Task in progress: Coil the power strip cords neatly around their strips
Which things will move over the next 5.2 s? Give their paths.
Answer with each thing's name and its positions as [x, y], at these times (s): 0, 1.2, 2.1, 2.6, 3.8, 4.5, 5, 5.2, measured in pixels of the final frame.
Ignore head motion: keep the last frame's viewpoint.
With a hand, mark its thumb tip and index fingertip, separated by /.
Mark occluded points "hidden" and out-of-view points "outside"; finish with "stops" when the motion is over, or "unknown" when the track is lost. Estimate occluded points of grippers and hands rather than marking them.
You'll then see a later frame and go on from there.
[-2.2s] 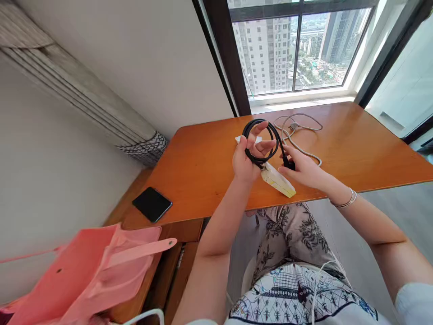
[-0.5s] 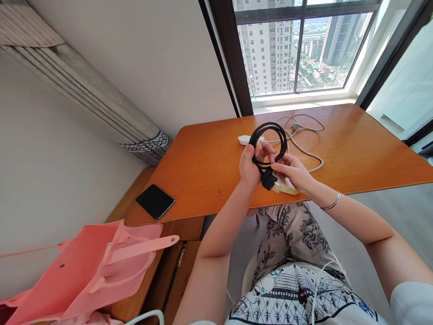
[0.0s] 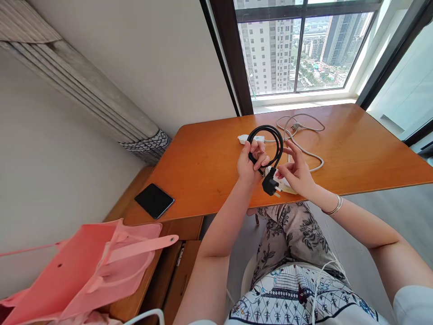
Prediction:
cream power strip with black cord: [283, 183] [276, 178] [278, 178] [282, 179] [284, 187] [289, 188] stops
left hand: [245, 130]/[252, 151] [251, 140]/[261, 150] [267, 162]/[261, 152] [257, 169]/[258, 156] [259, 167]/[266, 164] [261, 166]/[272, 161] [266, 165]/[272, 162] [265, 166]/[270, 164]
right hand: [276, 167]/[279, 143] [267, 165]/[271, 166] [276, 194]/[274, 166] [287, 182]/[279, 166] [286, 196]/[284, 156] [287, 192]/[280, 169] [288, 190]/[282, 176] [287, 191]/[280, 174]

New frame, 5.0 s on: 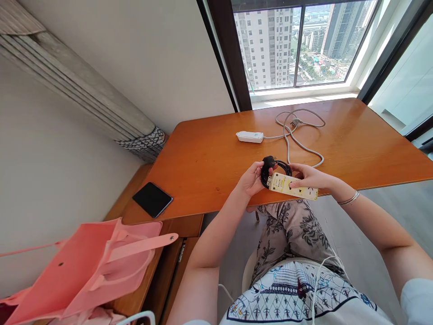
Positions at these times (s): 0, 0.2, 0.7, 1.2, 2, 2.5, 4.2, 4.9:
cream power strip with black cord: [291, 186] [291, 186] [292, 188] [291, 182] [294, 183] [294, 182] hidden [336, 123]
left hand: [265, 163]/[272, 159] [265, 163]/[270, 161] [275, 171]/[273, 165] [270, 168]/[273, 165] [277, 174]/[275, 162] [282, 170]/[276, 157] [279, 174]/[277, 170] [279, 176]/[278, 173]
right hand: [288, 187]/[281, 173] [287, 188]/[280, 171] [287, 187]/[280, 174] [287, 178]/[284, 172] [287, 177]/[283, 169] [290, 174]/[286, 168] unknown

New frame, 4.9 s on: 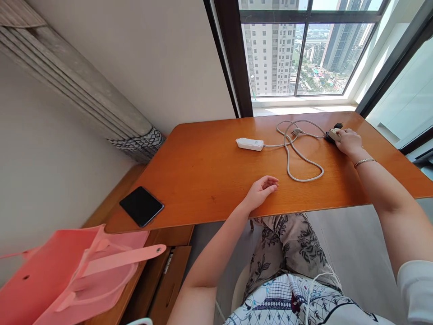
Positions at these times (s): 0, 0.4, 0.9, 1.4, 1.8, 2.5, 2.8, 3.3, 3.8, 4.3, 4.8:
cream power strip with black cord: [336, 135] [336, 132] [342, 130] stops
left hand: [279, 187]/[277, 183] [279, 188]/[277, 183] [279, 188]/[278, 184] [280, 188]/[278, 184] [279, 187]/[278, 183] [279, 188]/[278, 183] [279, 187]/[277, 182] [277, 184]/[275, 177] [271, 169]/[268, 162] [264, 141]/[274, 148] [253, 139]/[252, 139]
right hand: [335, 140]/[337, 133] [337, 137]/[335, 132] [336, 132]/[332, 130] [332, 140]/[332, 128] [327, 143]/[326, 134] [308, 149]/[309, 139] [317, 135]/[319, 132] [326, 117]/[322, 124] [317, 129]/[312, 128] [301, 135]/[294, 145] [285, 143]/[282, 155]

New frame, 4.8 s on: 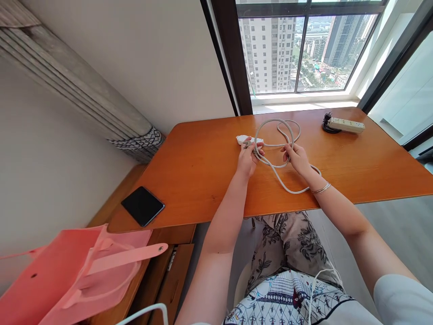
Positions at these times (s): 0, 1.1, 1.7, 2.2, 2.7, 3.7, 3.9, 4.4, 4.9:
left hand: [252, 138]/[251, 137] [235, 138]/[239, 137] [250, 139]/[253, 139] [249, 139]/[253, 132] [254, 138]/[262, 144] [254, 137]/[254, 151] [245, 138]/[249, 149] [247, 138]/[251, 149] [251, 137]/[251, 150]
right hand: [285, 141]/[282, 153] [279, 177]/[275, 178] [271, 160]/[271, 167] [263, 174]/[265, 180] [266, 170]/[266, 173] [268, 162]/[273, 168] [272, 158]/[278, 147] [268, 170]/[269, 167] [266, 167]/[272, 169]

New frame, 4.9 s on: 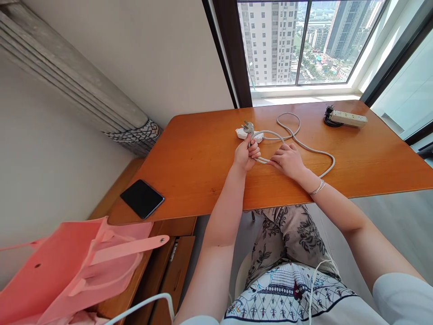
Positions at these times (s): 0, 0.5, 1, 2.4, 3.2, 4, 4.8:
left hand: [250, 130]/[251, 143] [246, 131]/[249, 142] [250, 132]/[251, 142] [258, 134]/[258, 145] [273, 140]/[268, 151] [275, 154]/[267, 155] [276, 152]/[270, 153]
right hand: [265, 161]/[271, 163] [270, 164]/[266, 158] [272, 163]/[265, 161] [289, 137]/[294, 128] [281, 151]/[280, 143] [278, 153]/[278, 152] [276, 166]/[273, 160]

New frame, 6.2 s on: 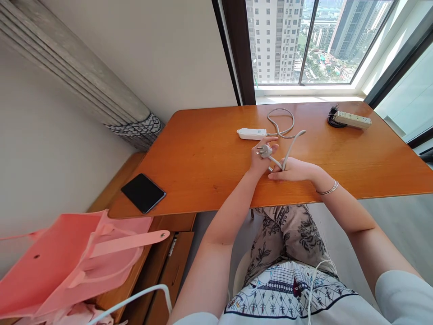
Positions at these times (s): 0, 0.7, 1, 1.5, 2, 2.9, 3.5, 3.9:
left hand: [279, 144]/[277, 142] [282, 151]/[286, 147] [276, 146]/[279, 143] [265, 140]/[256, 145] [253, 131]/[251, 140] [256, 130]/[248, 141] [273, 138]/[265, 141] [275, 142]/[270, 141]
right hand: [268, 178]/[280, 184] [277, 181]/[280, 188] [281, 168]/[278, 168] [287, 145]/[286, 148] [304, 131]/[300, 142] [317, 128]/[313, 134] [300, 133]/[292, 118] [283, 131]/[273, 119]

